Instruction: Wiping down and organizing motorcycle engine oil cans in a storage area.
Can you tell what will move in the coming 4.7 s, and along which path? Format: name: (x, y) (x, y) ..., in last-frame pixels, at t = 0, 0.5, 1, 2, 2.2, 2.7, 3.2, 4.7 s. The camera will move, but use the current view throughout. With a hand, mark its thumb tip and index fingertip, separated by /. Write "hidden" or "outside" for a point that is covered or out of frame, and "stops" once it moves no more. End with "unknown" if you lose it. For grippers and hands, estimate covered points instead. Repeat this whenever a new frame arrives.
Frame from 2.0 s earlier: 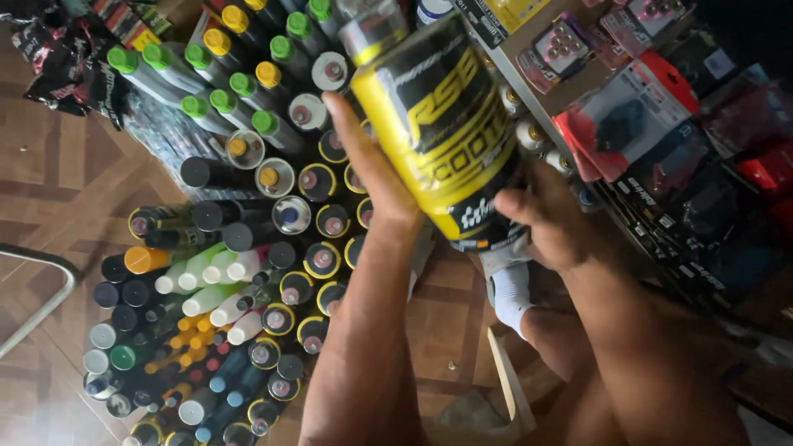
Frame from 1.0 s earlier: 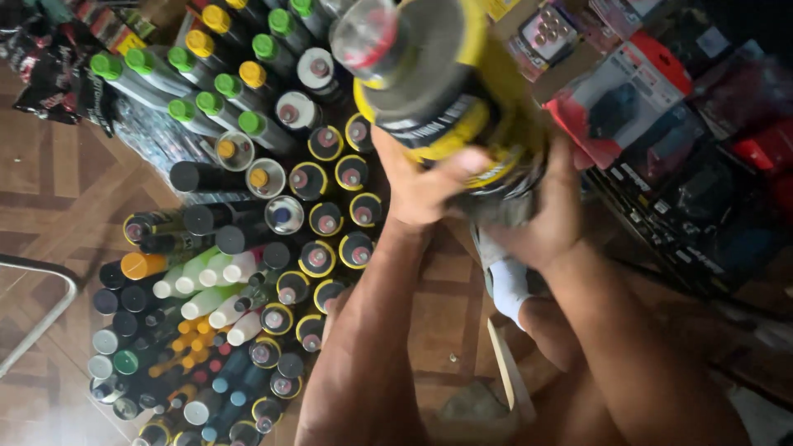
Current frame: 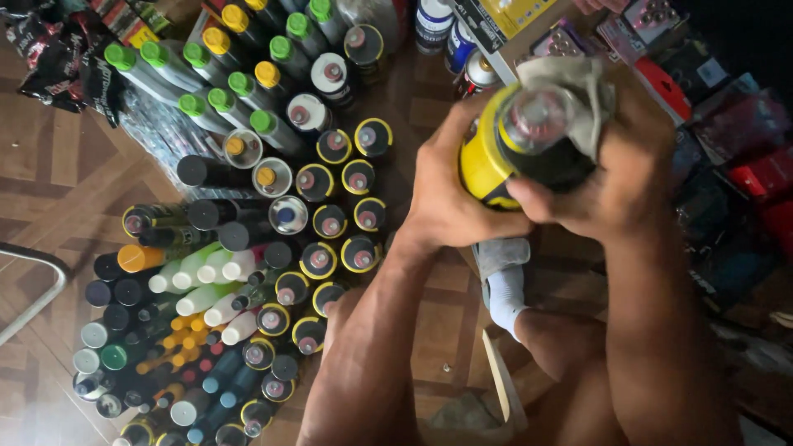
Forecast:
yellow and black oil can: (523, 146) (482, 112) (468, 112) (522, 197) (528, 194) (521, 180) (512, 193) (520, 164)
grey wiping cloth: (574, 93) (635, 95) (591, 101) (606, 90) (600, 92) (637, 100) (530, 160) (595, 78)
left hand: (533, 214)/(505, 103) (510, 153)/(441, 67) (502, 158)/(425, 70) (514, 268)/(523, 141) (518, 259)/(523, 146) (515, 239)/(504, 132) (511, 245)/(506, 145) (535, 228)/(498, 123)
right hand: (498, 178)/(534, 80) (627, 112)/(614, 93) (586, 113)/(598, 69) (645, 56)/(592, 46) (655, 52)/(585, 43) (693, 82)/(690, 52) (537, 185)/(536, 153) (604, 72)/(579, 66)

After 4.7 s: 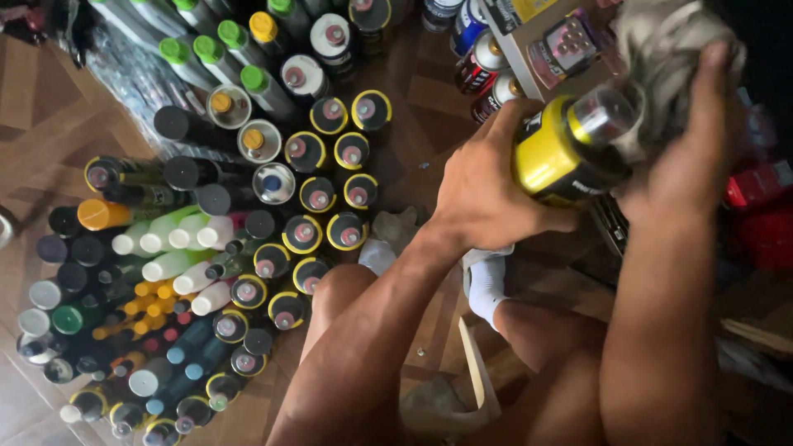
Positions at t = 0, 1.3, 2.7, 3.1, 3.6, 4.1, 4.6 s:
yellow and black oil can: (567, 151) (565, 217) (519, 121) (500, 141) (477, 97) (440, 134) hidden
grey wiping cloth: (669, 68) (613, 140) hidden hidden (643, 103) (712, 105) (714, 90)
left hand: (574, 219)/(549, 106) (577, 263)/(564, 152) (563, 189)/(517, 71) (571, 187)/(524, 56) (492, 135)/(470, 60) (429, 163)/(442, 111) (433, 152)/(432, 150)
right hand: (687, 62)/(649, 54) (597, 191)/(564, 125) (641, 110)/(610, 80) (561, 119)/(524, 83) (665, 92)/(663, 100) (728, 101)/(719, 92) (720, 89)/(709, 81)

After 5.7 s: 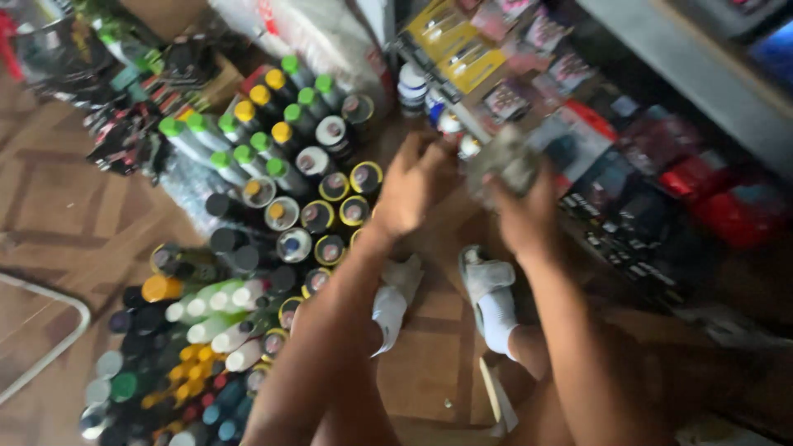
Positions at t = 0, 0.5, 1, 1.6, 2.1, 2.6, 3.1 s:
grey wiping cloth: (502, 167) (497, 205) (482, 183) (454, 183) (472, 190) (478, 181) (479, 235)
blue and lime spray can: (542, 234) (542, 234) (542, 234) (542, 234) (542, 234) (541, 245) (536, 277)
left hand: (446, 141)/(449, 144) (517, 205)/(499, 187) (504, 180)/(489, 180) (466, 167)/(451, 173) (493, 188)/(469, 167) (489, 199)/(491, 186) (498, 304)/(503, 227)
right hand: (491, 173)/(512, 145) (488, 241)/(498, 211) (479, 208)/(484, 188) (470, 226)/(480, 188) (535, 255)/(554, 239) (531, 251)/(567, 238) (521, 282)/(573, 263)

